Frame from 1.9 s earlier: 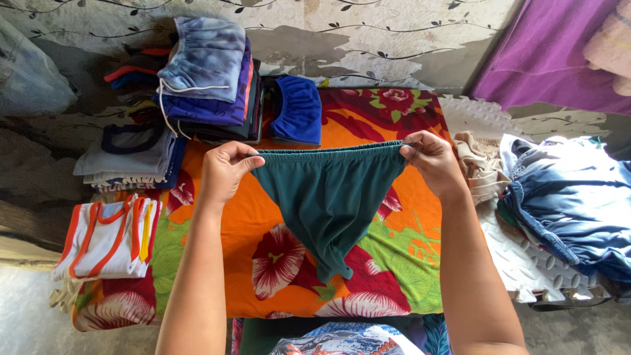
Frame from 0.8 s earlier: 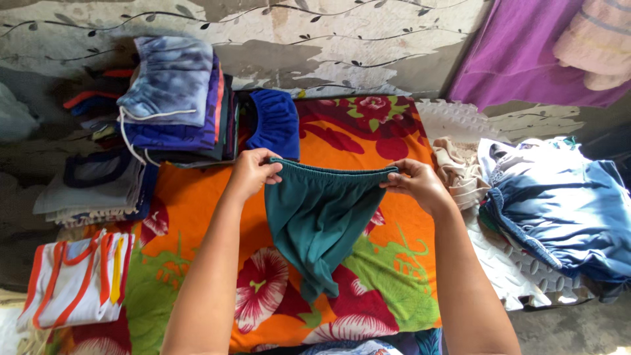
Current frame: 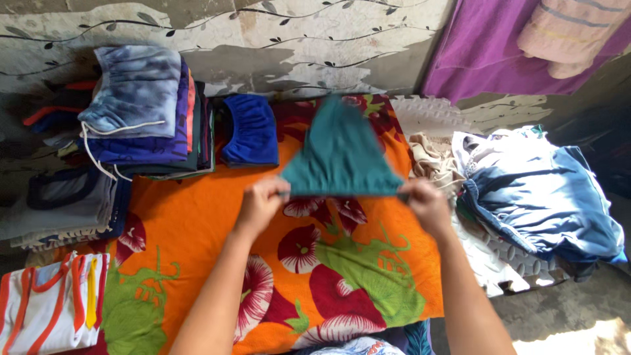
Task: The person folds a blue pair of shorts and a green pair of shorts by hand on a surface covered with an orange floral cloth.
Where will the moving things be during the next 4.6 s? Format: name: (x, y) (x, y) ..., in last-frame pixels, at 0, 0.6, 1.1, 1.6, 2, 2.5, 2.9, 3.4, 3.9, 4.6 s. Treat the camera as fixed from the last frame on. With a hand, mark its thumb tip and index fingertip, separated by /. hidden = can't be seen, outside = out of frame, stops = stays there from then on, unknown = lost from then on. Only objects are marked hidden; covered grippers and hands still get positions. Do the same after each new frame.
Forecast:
dark green shorts: (341, 156) (333, 202) (333, 216) (333, 216) (337, 216) (334, 221) (334, 220) (331, 224) (333, 218) (333, 217)
left hand: (284, 195)/(288, 188) (271, 261)/(274, 250) (287, 245)/(285, 242) (308, 165)/(304, 163) (312, 165)/(308, 163) (305, 211)/(316, 205) (313, 177)/(315, 176) (320, 168)/(322, 165) (309, 162)/(319, 161) (303, 161)/(303, 155)
right hand: (404, 198)/(401, 191) (395, 257)/(392, 246) (378, 236)/(384, 237) (364, 160)/(365, 158) (355, 157)/(359, 158) (366, 205)/(359, 201) (352, 173)/(349, 173) (329, 167)/(337, 165) (362, 167)/(359, 163) (364, 178)/(372, 166)

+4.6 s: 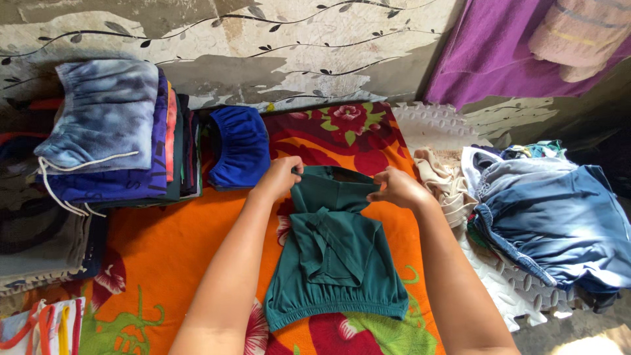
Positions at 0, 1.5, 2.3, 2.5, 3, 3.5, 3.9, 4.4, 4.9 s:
dark green shorts: (335, 251) (332, 248) (333, 246) (334, 243) stops
left hand: (299, 179)/(300, 172) (282, 169)/(286, 170) (294, 169)/(285, 168) (292, 168)/(283, 169) (295, 175)/(284, 177) (283, 192)/(278, 191) (283, 196)/(273, 203) (279, 214)/(272, 215) (306, 200)/(304, 186)
right hand: (367, 198)/(376, 184) (358, 172)/(362, 174) (363, 162)/(367, 163) (361, 161)/(366, 162) (360, 161)/(370, 166) (363, 173)/(371, 175) (370, 178)/(377, 185) (368, 198)/(379, 197) (363, 185)/(363, 168)

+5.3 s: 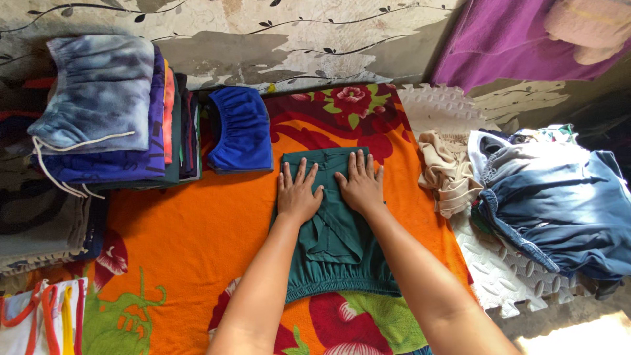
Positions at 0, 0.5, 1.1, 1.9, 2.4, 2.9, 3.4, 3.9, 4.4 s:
left hand: (321, 189)/(314, 163) (307, 194)/(305, 183) (319, 236)/(307, 232) (284, 207)/(292, 205) (294, 188)/(283, 185) (290, 155)/(287, 148) (290, 160)/(283, 148) (285, 185)/(275, 179) (285, 201)/(276, 195)
right hand: (337, 175)/(354, 153) (352, 189)/(352, 177) (336, 237)/(346, 227) (384, 200)/(377, 196) (371, 191)/(379, 185) (368, 155)/(370, 151) (362, 155)/(368, 145) (371, 169)/(381, 159) (377, 190)/(380, 180)

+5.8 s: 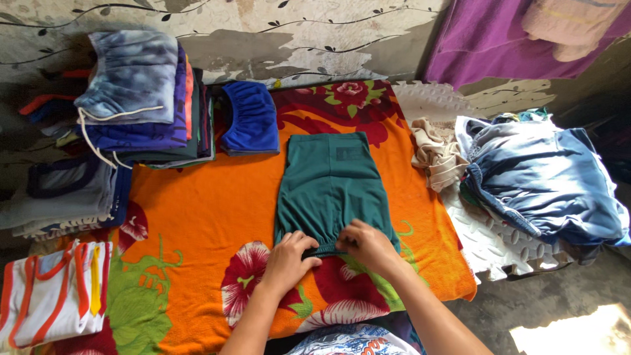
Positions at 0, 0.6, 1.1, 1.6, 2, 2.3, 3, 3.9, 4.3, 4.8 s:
dark green shorts: (333, 195) (331, 195) (329, 197) (330, 196) (333, 216) (335, 209) (332, 208) (329, 199) stops
left hand: (319, 260)/(314, 249) (315, 258)/(313, 248) (293, 254)/(300, 244) (284, 244)/(282, 232) (284, 252)/(284, 242) (280, 188)/(281, 180) (288, 171)/(278, 168) (284, 224)/(284, 226) (275, 222)/(269, 219) (284, 216)/(284, 220)
right hand: (340, 246)/(342, 238) (344, 258)/(345, 249) (377, 258)/(363, 239) (393, 242)/(389, 230) (404, 241)/(399, 222) (402, 187)/(401, 175) (376, 176)/(382, 165) (377, 223)/(379, 225) (388, 220)/(390, 222) (385, 221)/(389, 220)

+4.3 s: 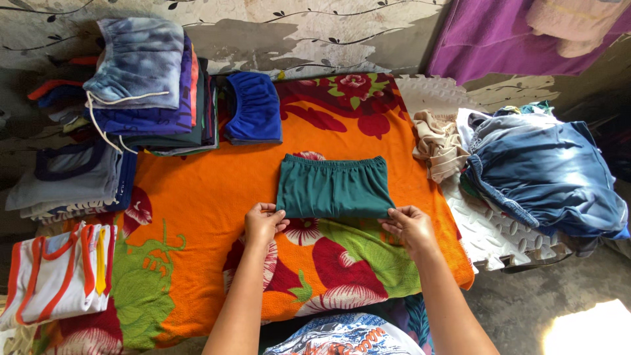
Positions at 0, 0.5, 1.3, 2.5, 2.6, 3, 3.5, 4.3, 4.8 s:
dark green shorts: (332, 188) (336, 189) (338, 194) (291, 187) (289, 186) (278, 199) (281, 177) (261, 119) (264, 120)
left hand: (282, 210)/(276, 207) (290, 204)/(290, 208) (300, 209)/(309, 204) (241, 172)/(290, 169) (246, 171)/(288, 171) (262, 190)/(276, 182) (256, 170)/(261, 155) (240, 129)/(232, 115) (240, 127)/(233, 111)
right hand: (392, 209)/(394, 212) (390, 210)/(394, 209) (372, 215)/(358, 227) (316, 164)/(302, 141) (316, 164)/(304, 144) (307, 168)/(298, 158) (298, 156)/(289, 138) (279, 117)/(279, 97) (285, 125)/(283, 109)

